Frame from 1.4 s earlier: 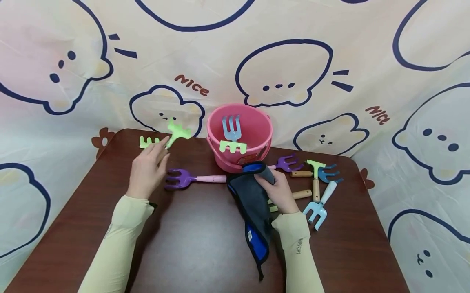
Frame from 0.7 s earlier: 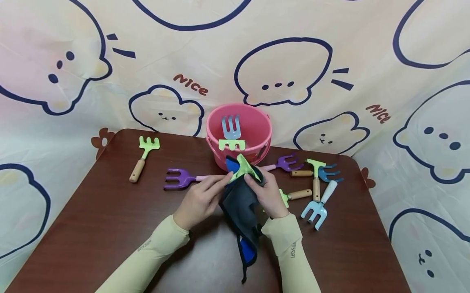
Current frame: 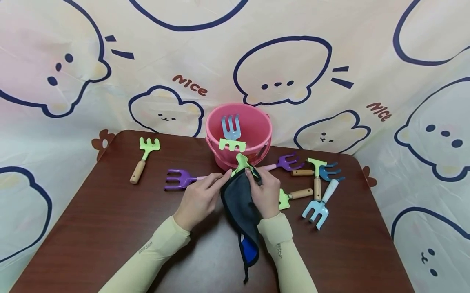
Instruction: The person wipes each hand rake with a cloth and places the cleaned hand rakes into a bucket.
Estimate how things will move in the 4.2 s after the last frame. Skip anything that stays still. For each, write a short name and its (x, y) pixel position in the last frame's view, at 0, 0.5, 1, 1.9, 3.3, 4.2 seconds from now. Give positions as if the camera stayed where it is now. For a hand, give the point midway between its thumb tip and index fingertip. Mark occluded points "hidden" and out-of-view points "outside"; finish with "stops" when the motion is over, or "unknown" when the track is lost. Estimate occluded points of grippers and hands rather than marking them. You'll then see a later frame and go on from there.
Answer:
blue and dark gray cloth: (242, 211) (241, 212) (250, 199) (260, 177) (246, 185) (240, 188)
green rake with wooden handle: (236, 170) (236, 169) (225, 166) (226, 165) (238, 172) (235, 177)
right hand: (242, 169) (245, 171) (271, 166) (274, 166) (252, 170) (247, 174)

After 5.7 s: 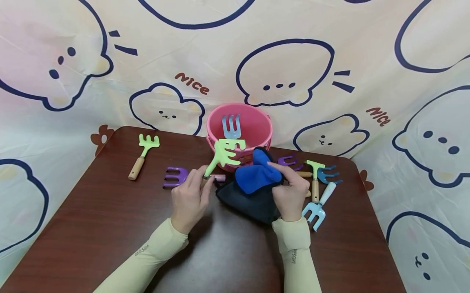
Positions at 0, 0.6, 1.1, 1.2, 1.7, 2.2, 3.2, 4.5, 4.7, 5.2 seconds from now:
blue and dark gray cloth: (252, 187) (235, 204) (228, 204) (227, 207) (222, 208) (222, 209) (237, 206) (244, 200) stops
green rake with wooden handle: (214, 164) (232, 175) (227, 174) (224, 175) (221, 177) (219, 179) (201, 169) (241, 134) stops
left hand: (209, 174) (225, 190) (215, 174) (218, 175) (218, 179) (216, 182) (180, 156) (198, 134) (191, 134) (152, 143)
right hand: (263, 168) (236, 173) (225, 180) (220, 184) (218, 186) (217, 187) (231, 184) (242, 176) (242, 176) (244, 173)

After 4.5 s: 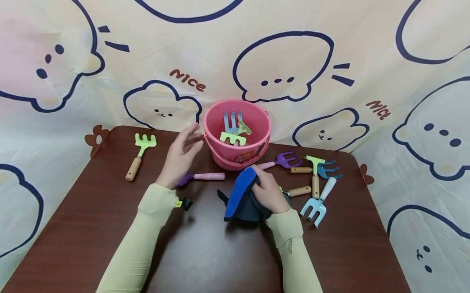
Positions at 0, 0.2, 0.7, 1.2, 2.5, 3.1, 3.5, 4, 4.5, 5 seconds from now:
blue and dark gray cloth: (244, 199) (244, 200) (246, 198) (245, 198) (242, 188) (242, 186) (250, 183) (244, 188) (245, 188) (275, 174)
green rake with wooden handle: (140, 156) (140, 156) (140, 156) (140, 156) (231, 173) (230, 171) (227, 168) (237, 174) (238, 174) (225, 165)
left hand: (196, 133) (188, 133) (148, 143) (133, 157) (222, 181) (220, 182) (220, 180) (226, 186) (226, 186) (215, 176)
right hand: (241, 175) (242, 174) (244, 171) (244, 171) (252, 164) (255, 164) (266, 161) (255, 164) (256, 164) (291, 156)

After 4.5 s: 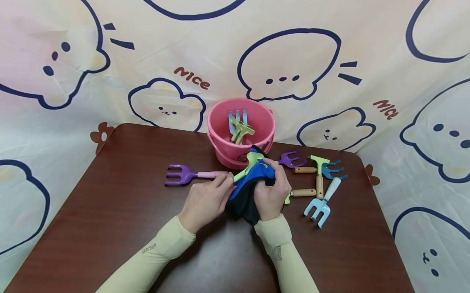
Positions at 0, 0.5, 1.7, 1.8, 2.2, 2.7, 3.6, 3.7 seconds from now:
blue and dark gray cloth: (248, 187) (279, 174) (253, 183) (253, 184) (268, 190) (257, 188) (260, 186) (256, 190)
green rake with wooden handle: (242, 173) (229, 164) (235, 172) (233, 171) (230, 165) (233, 175) stops
left hand: (230, 185) (219, 175) (222, 178) (220, 176) (217, 169) stops
right hand: (260, 163) (295, 156) (260, 168) (261, 169) (277, 172) (255, 165) (271, 152) (261, 155)

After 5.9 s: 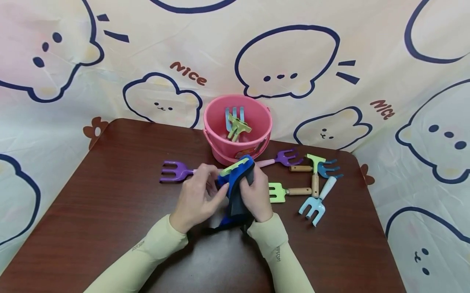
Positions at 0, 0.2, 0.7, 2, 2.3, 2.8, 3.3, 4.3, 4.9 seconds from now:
blue and dark gray cloth: (236, 192) (230, 193) (228, 197) (261, 189) (261, 189) (259, 189) (259, 189) (262, 186) (247, 186)
green rake with wooden handle: (229, 169) (226, 171) (220, 170) (188, 130) (201, 127) (242, 131) stops
purple fork rake with pink handle: (189, 172) (189, 172) (189, 172) (189, 172) (189, 172) (189, 172) (189, 172) (169, 146) (221, 160)
left hand: (222, 182) (218, 177) (209, 171) (156, 127) (181, 123) (216, 136) (200, 152) (170, 151) (214, 173)
right hand: (235, 169) (228, 175) (227, 180) (265, 166) (262, 166) (261, 167) (260, 166) (266, 156) (255, 159)

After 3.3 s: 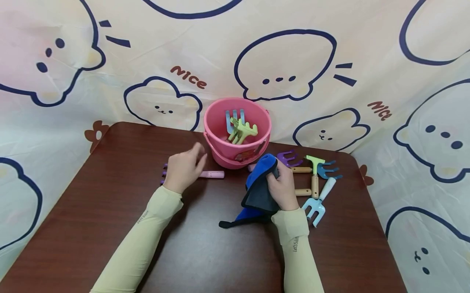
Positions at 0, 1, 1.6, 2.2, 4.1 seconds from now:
blue and dark gray cloth: (259, 190) (262, 187) (247, 187) (245, 191) (242, 180)
purple fork rake with pink handle: (198, 174) (171, 147) (223, 159) (239, 171) (241, 168)
left hand: (201, 154) (170, 154) (215, 175) (227, 187) (227, 188)
right hand: (260, 167) (266, 157) (254, 160) (257, 161) (251, 155)

